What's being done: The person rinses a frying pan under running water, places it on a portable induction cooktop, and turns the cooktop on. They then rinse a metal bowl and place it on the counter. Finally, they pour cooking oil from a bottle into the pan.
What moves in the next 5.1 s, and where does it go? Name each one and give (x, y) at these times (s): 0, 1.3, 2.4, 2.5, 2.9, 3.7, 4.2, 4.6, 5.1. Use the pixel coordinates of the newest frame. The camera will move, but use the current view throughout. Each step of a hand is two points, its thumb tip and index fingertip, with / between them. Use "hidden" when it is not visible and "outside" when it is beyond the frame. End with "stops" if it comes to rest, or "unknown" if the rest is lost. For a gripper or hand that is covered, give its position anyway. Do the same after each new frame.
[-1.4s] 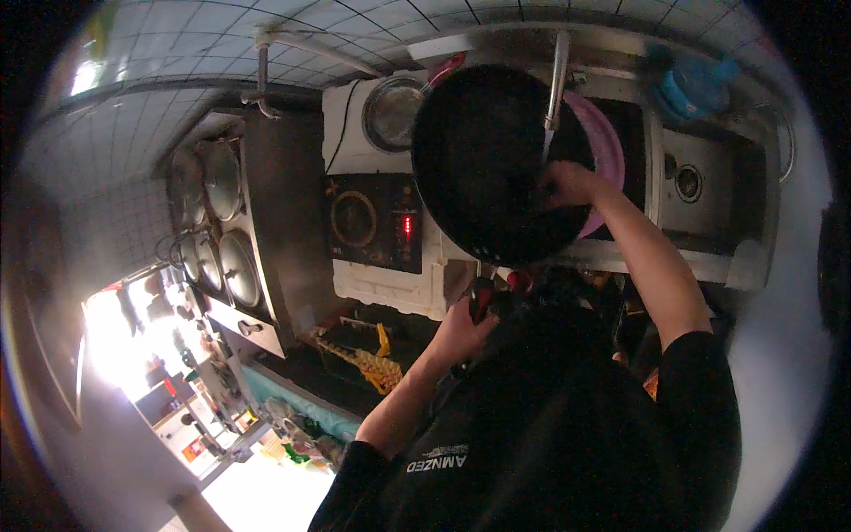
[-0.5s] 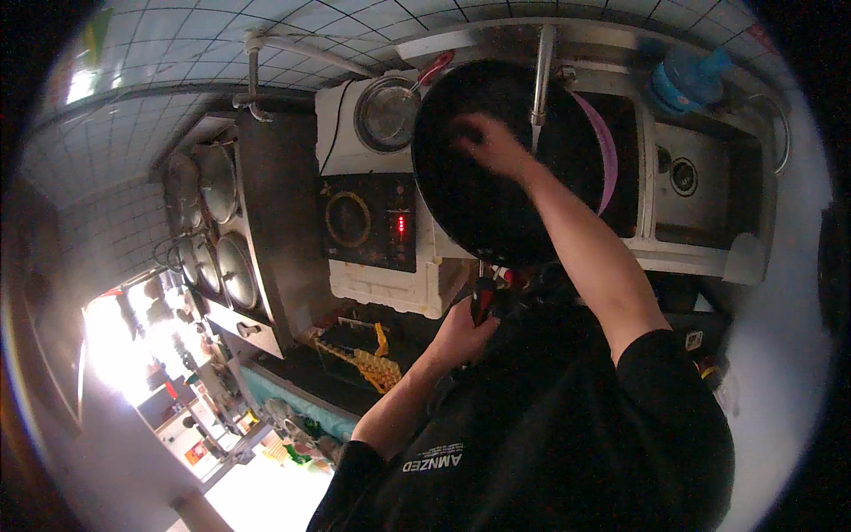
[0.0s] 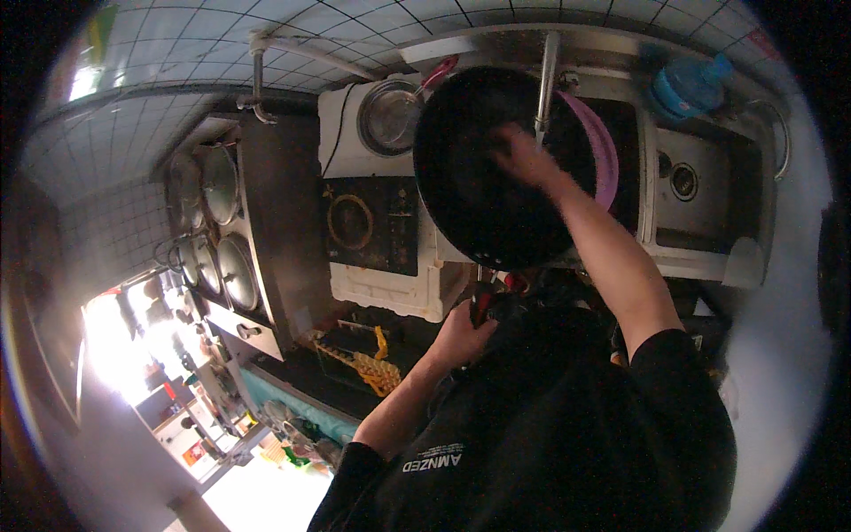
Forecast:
large black wok: (504, 166) (492, 162) (472, 141) (471, 139) (466, 139) (560, 164) (483, 215) (417, 328) (358, 344)
dark scouring pad: (499, 144) (521, 211) (612, 86) hidden hidden hidden hidden hidden hidden
left hand: (494, 320)/(485, 311) (484, 316)/(473, 304) (463, 297)/(449, 290) (458, 296)/(444, 294) (453, 305)/(438, 300) (427, 317)/(413, 304) (474, 340)/(474, 320) (442, 363)/(435, 350) (434, 404)/(423, 393)
right hand: (491, 148)/(492, 135) (518, 224)/(513, 212) (609, 95)/(619, 79) (593, 99)/(601, 91) (566, 73)/(568, 83) (597, 225)/(607, 208) (606, 236)/(617, 225) (558, 244)/(567, 229) (482, 245)/(485, 233)

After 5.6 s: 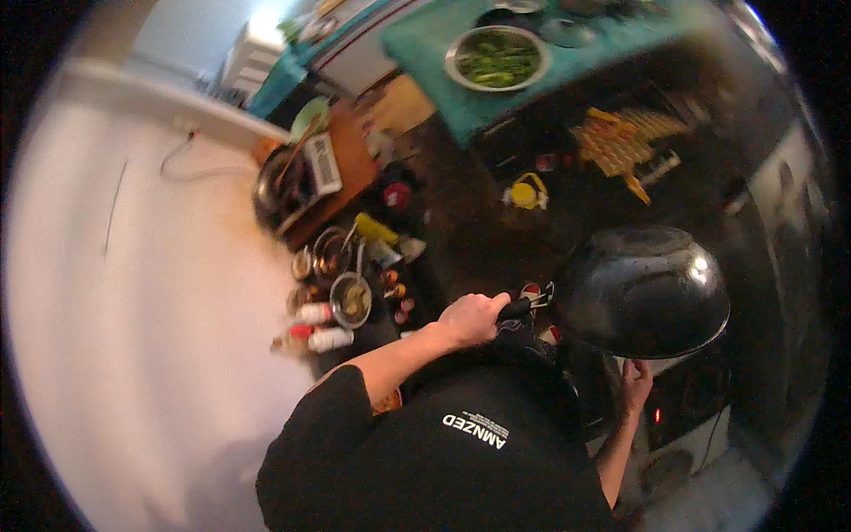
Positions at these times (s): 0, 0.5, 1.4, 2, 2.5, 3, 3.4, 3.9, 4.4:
large black wok: (641, 293) (517, 174) (397, 142) (383, 140) (373, 140) (306, 224) (297, 254) (291, 248) (295, 224)
worn frying pan: (275, 186) (275, 186) (275, 186) (275, 186) (275, 186) (275, 186) (284, 173) (285, 168) (332, 117)
wooden spatula: (295, 154) (295, 154) (295, 154) (295, 154) (295, 154) (295, 154) (295, 154) (292, 151) (346, 99)
left hand: (493, 322)/(501, 303) (447, 283)/(439, 269) (402, 238)/(392, 238) (395, 224)/(384, 227) (393, 215)/(388, 220) (351, 275)/(346, 284) (343, 290)/(338, 300) (338, 292)/(332, 301) (345, 284)/(338, 287)
right hand: (628, 361)/(634, 359) (595, 273)/(599, 273) (466, 189)/(467, 186) (491, 179)/(492, 179) (486, 179)/(488, 179) (359, 169)/(363, 172) (315, 198)/(320, 201) (329, 190)/(332, 189) (395, 159)/(398, 157)

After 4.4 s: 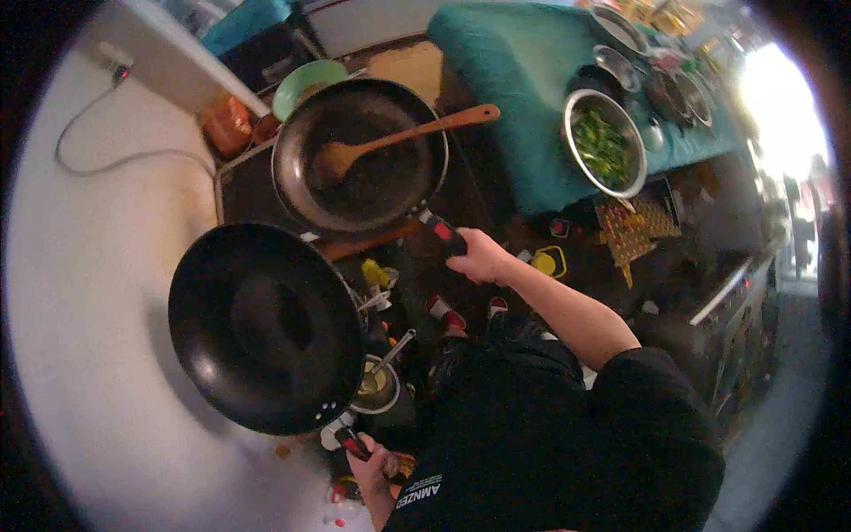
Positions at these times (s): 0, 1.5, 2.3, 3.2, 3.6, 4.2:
large black wok: (267, 327) (668, 329) (639, 296) (550, 277) (473, 218) (450, 216)
worn frying pan: (359, 156) (651, 499) (634, 489) stops
wooden spatula: (403, 136) (636, 516) (622, 503) stops
left hand: (383, 448)/(368, 445) (527, 477)/(526, 467) (539, 454)/(530, 454) (502, 433)/(488, 438) (445, 402)/(433, 406) (388, 391)/(371, 380)
right hand: (452, 264)/(450, 252) (584, 505)/(582, 508) (598, 479)/(593, 480) (604, 484)/(607, 489) (617, 446)/(620, 443) (597, 434)/(599, 431)

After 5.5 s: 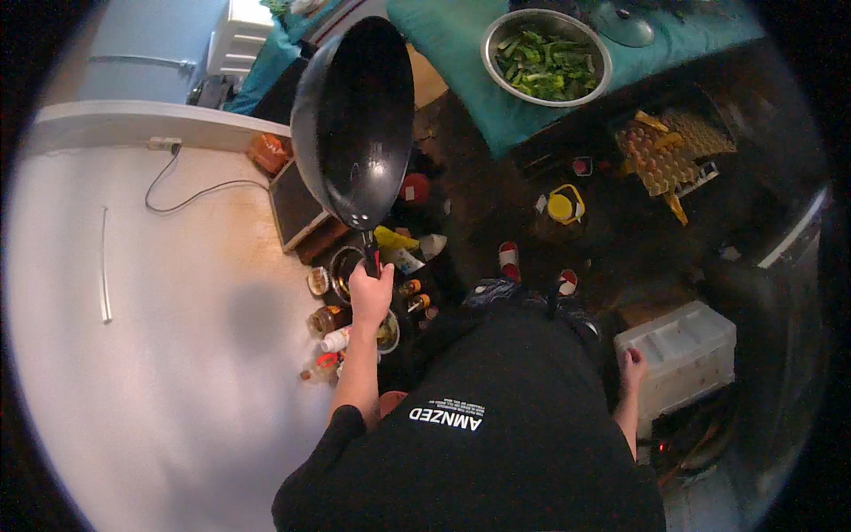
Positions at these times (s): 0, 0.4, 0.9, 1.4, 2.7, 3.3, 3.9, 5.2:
large black wok: (355, 122) (318, 147) (324, 154) (392, 86) (286, 192) (289, 195) (285, 194) (281, 195)
left hand: (388, 265)/(380, 265) (391, 284)/(382, 295) (380, 293)/(373, 295) (357, 217)/(350, 214) (327, 197)/(326, 204) (323, 224)/(332, 220) (322, 216)/(334, 215) (362, 189)/(367, 189)
right hand: (625, 351)/(627, 349) (639, 336)/(640, 332) (636, 320)/(637, 317) (594, 278)/(597, 275) (366, 134)/(350, 128) (363, 153)/(342, 144) (391, 150)/(391, 149) (485, 119)/(487, 118)

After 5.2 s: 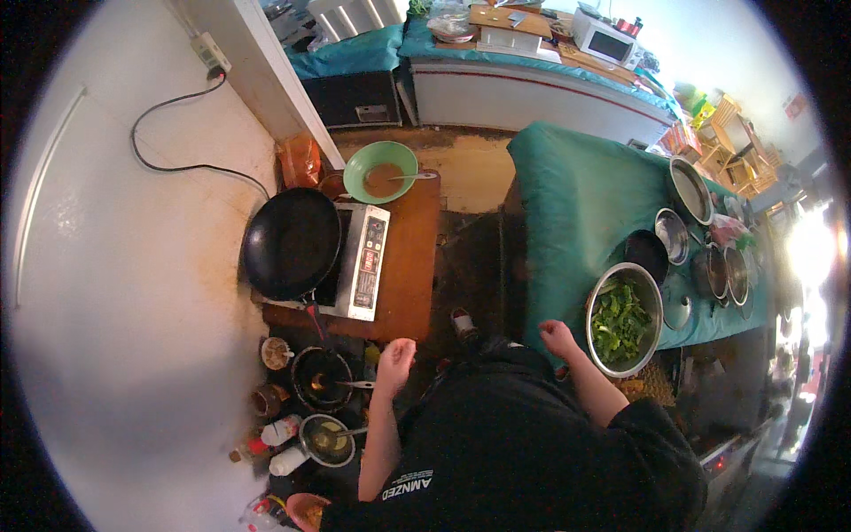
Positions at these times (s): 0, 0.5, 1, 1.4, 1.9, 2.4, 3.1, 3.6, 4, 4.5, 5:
left hand: (412, 345)/(414, 344) (400, 322)/(400, 320) (426, 206)/(418, 209) (440, 173)/(435, 173) (422, 163)/(422, 179) (435, 80)/(429, 89) (539, 38)/(536, 43) (603, 70)/(599, 73) (645, 89)/(640, 91) (708, 131)/(703, 134) (735, 176)/(730, 181)
right hand: (542, 331)/(541, 327) (530, 280)/(529, 277) (501, 200)/(499, 201) (501, 167)/(507, 174) (501, 139)/(507, 147) (546, 131)/(547, 138) (558, 146)/(557, 149) (617, 137)/(616, 140) (668, 141)/(667, 143) (710, 177)/(708, 186) (715, 216)/(713, 216)

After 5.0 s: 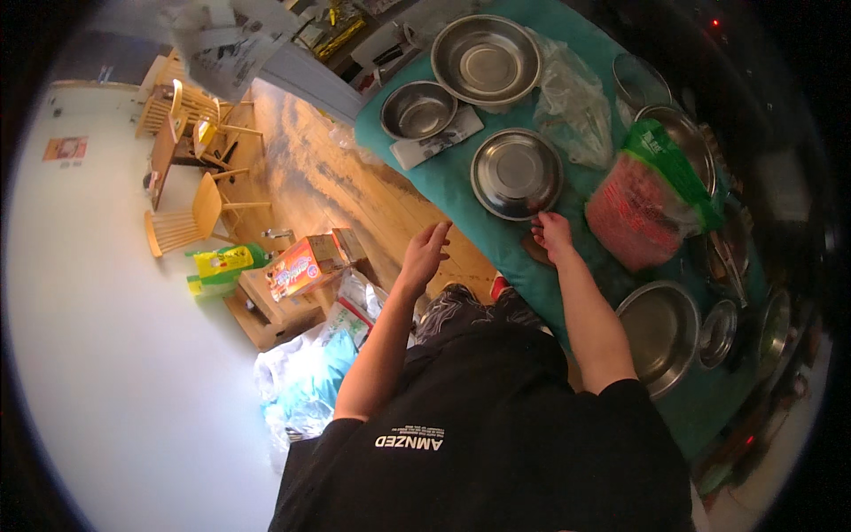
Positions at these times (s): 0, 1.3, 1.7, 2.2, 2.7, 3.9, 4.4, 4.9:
empty steel bowl: (516, 173) (412, 182) (405, 183) (483, 177) (511, 179) (525, 186) stops
steel bowl of meat pieces: hidden (520, 177) (529, 171) (579, 238) (593, 377) (609, 468) (678, 408) (701, 392)
left hand: (443, 225)/(451, 225) (380, 202)/(389, 191) (373, 205)/(377, 192) (450, 184)/(455, 176) (481, 186)/(482, 184) (610, 445)/(611, 442) (665, 404)/(667, 395) (684, 400)/(679, 391)
right hand: (540, 212)/(536, 215) (527, 219)/(536, 223) (536, 210)/(534, 218) (554, 284)/(545, 291) (550, 410)/(547, 411) (579, 483)/(577, 475) (622, 474)/(622, 467) (648, 468)/(648, 463)

